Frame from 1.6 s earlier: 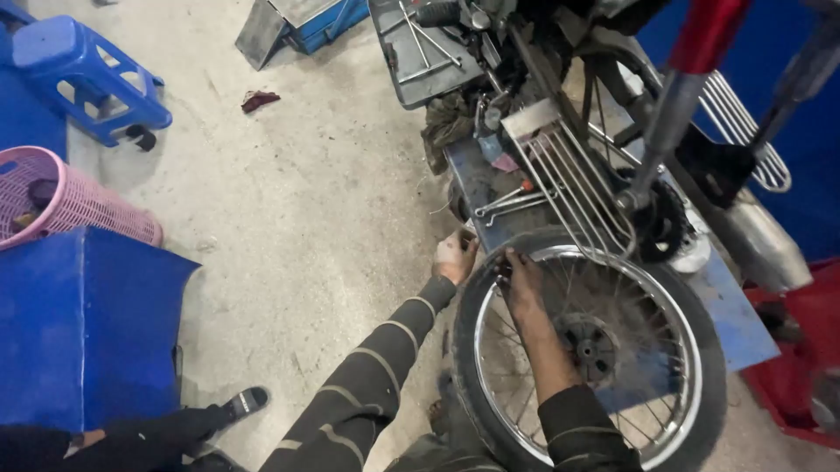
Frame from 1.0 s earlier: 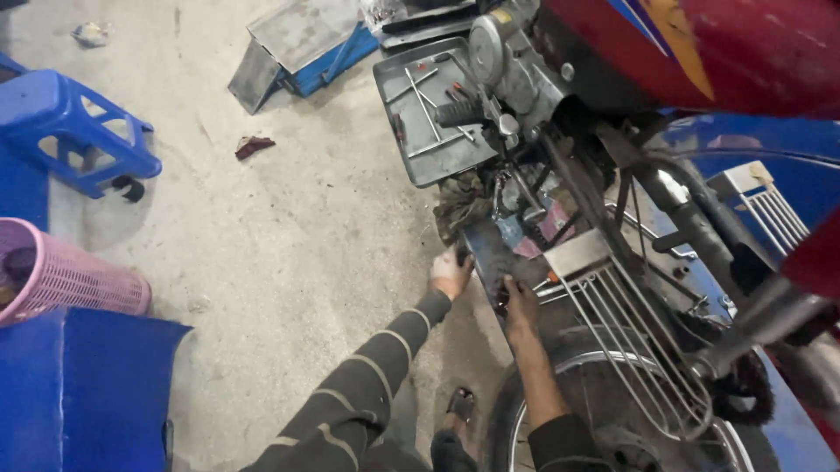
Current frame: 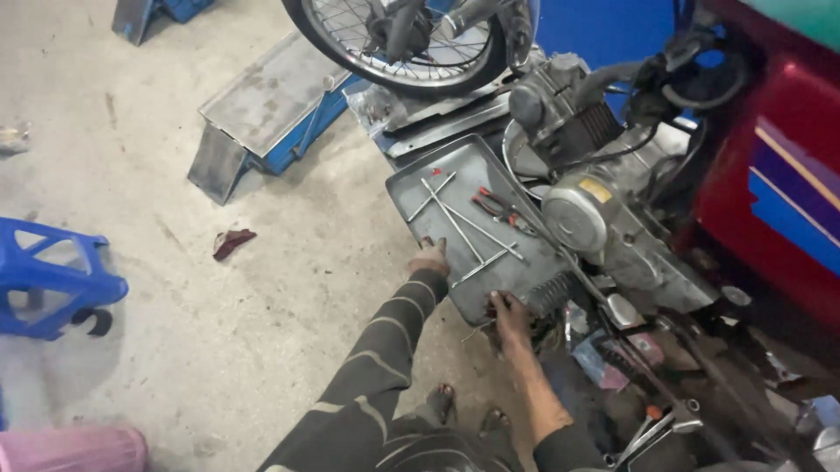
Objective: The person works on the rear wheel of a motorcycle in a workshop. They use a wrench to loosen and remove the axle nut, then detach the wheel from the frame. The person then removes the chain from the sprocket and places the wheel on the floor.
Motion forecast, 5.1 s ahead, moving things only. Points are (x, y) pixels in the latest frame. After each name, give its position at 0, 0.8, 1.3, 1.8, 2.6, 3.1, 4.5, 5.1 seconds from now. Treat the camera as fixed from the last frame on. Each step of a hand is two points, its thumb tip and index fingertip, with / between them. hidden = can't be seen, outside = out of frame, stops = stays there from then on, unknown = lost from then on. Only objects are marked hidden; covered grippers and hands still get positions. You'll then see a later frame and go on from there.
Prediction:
dirty olive rag: (525, 338) (525, 338) (525, 338) (525, 338) (525, 338) (525, 338) (525, 338) (503, 333)
black and orange screwdriver: (428, 244) (452, 249) stops
left hand: (439, 259)/(443, 238) (441, 251)/(432, 246) (443, 233)/(435, 231) (426, 218)/(406, 208) (453, 239)/(430, 224) (458, 259)/(447, 249) (453, 240)/(433, 227) (496, 290)/(496, 283)
right hand: (489, 292)/(491, 293) (486, 263)/(491, 254) (490, 265)/(495, 256) (485, 274)/(492, 257) (489, 276)/(495, 261) (493, 284)/(501, 268) (488, 289)/(493, 273) (521, 306)/(531, 302)

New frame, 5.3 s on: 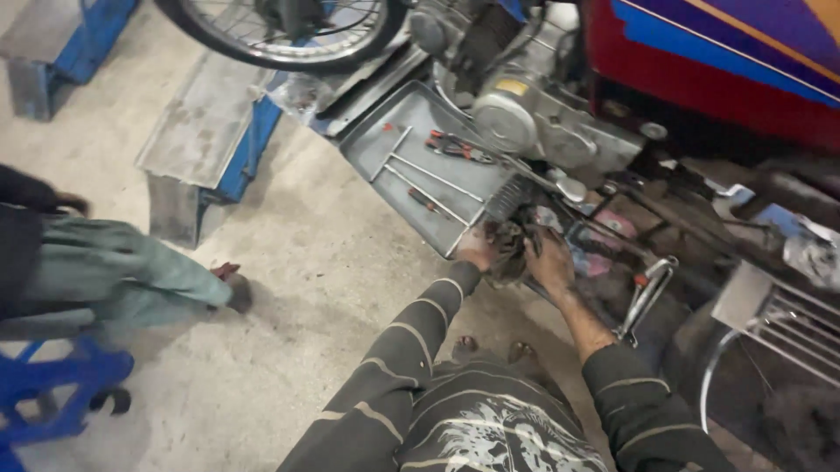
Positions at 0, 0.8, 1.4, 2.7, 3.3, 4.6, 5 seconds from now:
dirty olive rag: (507, 252) (514, 243) (516, 267) (530, 248) (515, 243) stops
bunch of spanners and orange-handled screwdriver: (646, 296) (646, 296) (646, 296) (661, 288) (593, 297) (433, 164) (433, 164)
left hand: (494, 238)/(491, 229) (520, 238)/(498, 243) (521, 252)/(509, 261) (552, 270)/(515, 254) (533, 258)/(503, 249) (389, 216)/(386, 211) (393, 204)/(395, 215)
right hand: (525, 236)/(535, 226) (535, 251)/(544, 250) (530, 264)/(535, 266) (643, 313)/(648, 313) (590, 320)/(593, 335) (467, 204)/(483, 201) (466, 125)/(457, 132)

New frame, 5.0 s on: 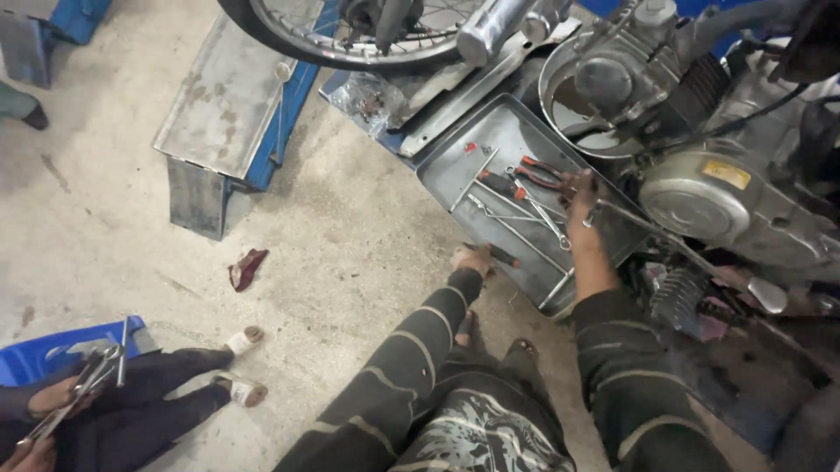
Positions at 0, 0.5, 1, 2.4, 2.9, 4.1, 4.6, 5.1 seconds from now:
large combination wrench: hidden (104, 289) hidden (388, 258) (696, 391) outside outside outside
left hand: (486, 245)/(487, 256) (485, 247)/(480, 253) (486, 235)/(482, 246) (364, 281)/(370, 277) (688, 387)/(682, 392) outside outside outside
right hand: (589, 167)/(575, 172) (584, 148)/(569, 150) (596, 145)/(582, 149) (446, 271)/(435, 266) (830, 440)/(811, 426) outside outside outside

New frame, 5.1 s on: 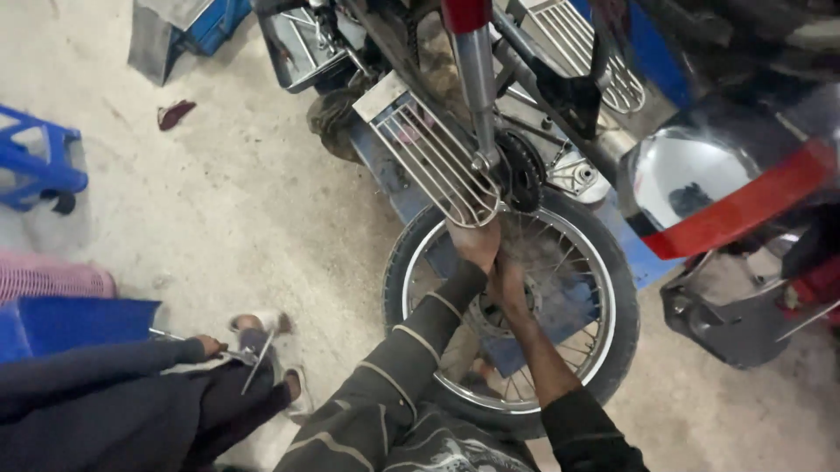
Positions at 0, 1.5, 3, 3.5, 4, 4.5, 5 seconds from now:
large combination wrench: (499, 269) (499, 246) (524, 258) (506, 258) (537, 264) (524, 289) (528, 293)
left hand: (475, 197)/(482, 197) (437, 166)/(439, 182) (491, 191)/(482, 191) (489, 188)/(482, 192) (486, 193)/(475, 188) (486, 197)/(474, 185) (501, 192)/(493, 179)
right hand: (495, 253)/(492, 271) (490, 263)/(487, 276) (522, 293)/(531, 308) (508, 282)/(517, 280) (551, 301)/(553, 283) (556, 228)/(548, 216) (538, 144)/(526, 131)

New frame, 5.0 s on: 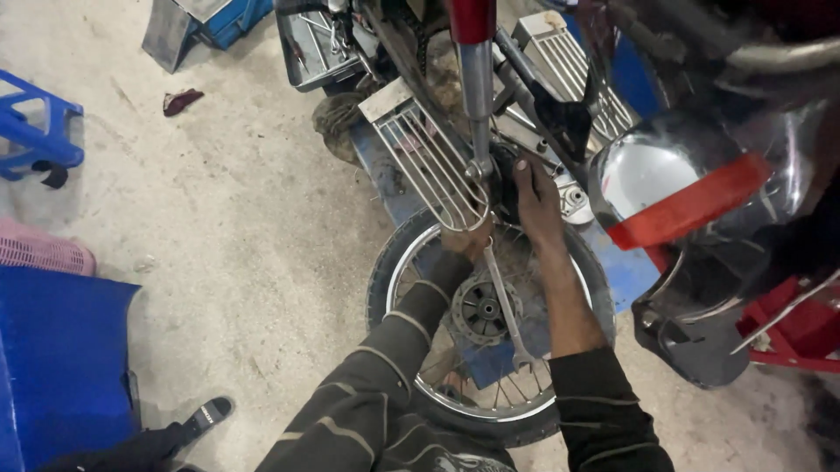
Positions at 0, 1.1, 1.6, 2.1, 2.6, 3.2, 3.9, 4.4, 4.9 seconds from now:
large combination wrench: (505, 304) (500, 306) (502, 304) (500, 311) (506, 308) (523, 325) (385, 161) (428, 224) (474, 291)
left hand: (489, 204)/(482, 191) (484, 203)/(486, 196) (482, 206)/(482, 188) (483, 186)/(478, 175) (515, 297)/(518, 286) (531, 337)/(540, 327) (444, 184)/(433, 190) (446, 194)/(447, 187) (486, 232)/(478, 251)
right hand: (526, 158)/(516, 147) (511, 150)/(507, 152) (514, 147)/(506, 152) (509, 149)/(505, 160) (517, 151)/(512, 154) (572, 242)/(561, 227) (531, 243)/(519, 236) (497, 148)/(503, 147) (502, 139)/(515, 146)

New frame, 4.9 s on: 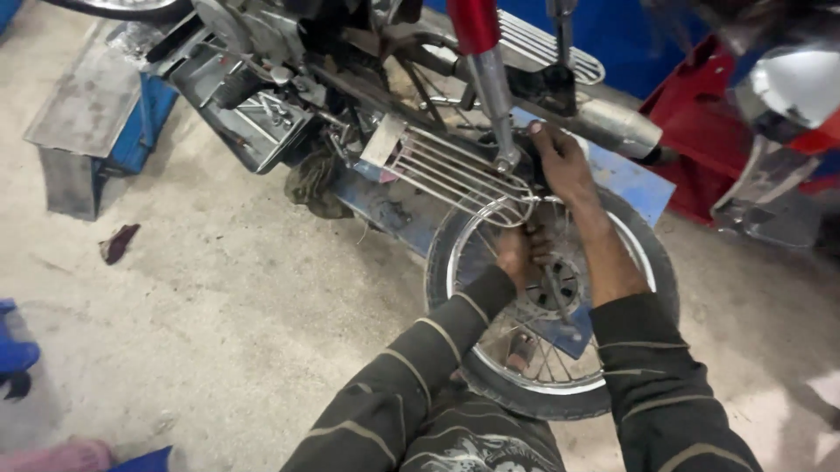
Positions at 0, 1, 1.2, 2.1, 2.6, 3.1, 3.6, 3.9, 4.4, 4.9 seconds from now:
large combination wrench: (546, 269) (377, 171) (394, 179) (467, 212) (469, 213) (472, 215) (475, 217) (587, 311) (467, 218) hidden
left hand: (527, 212)/(530, 232) (469, 196)/(458, 201) (463, 189)/(455, 194) (478, 199)/(471, 201) (464, 179)/(462, 188) (461, 196)/(460, 187) (481, 213)/(483, 212) (568, 248)/(573, 265) (481, 209)/(467, 236) (460, 162)/(447, 173)
right hand: (530, 119)/(532, 122) (515, 117)/(519, 134) (516, 113)/(519, 132) (518, 118)/(520, 131) (518, 118)/(519, 129) (514, 118)/(516, 128) (514, 115)/(517, 126) (522, 108)/(518, 125) (508, 113)/(517, 133) (510, 115)/(516, 131)

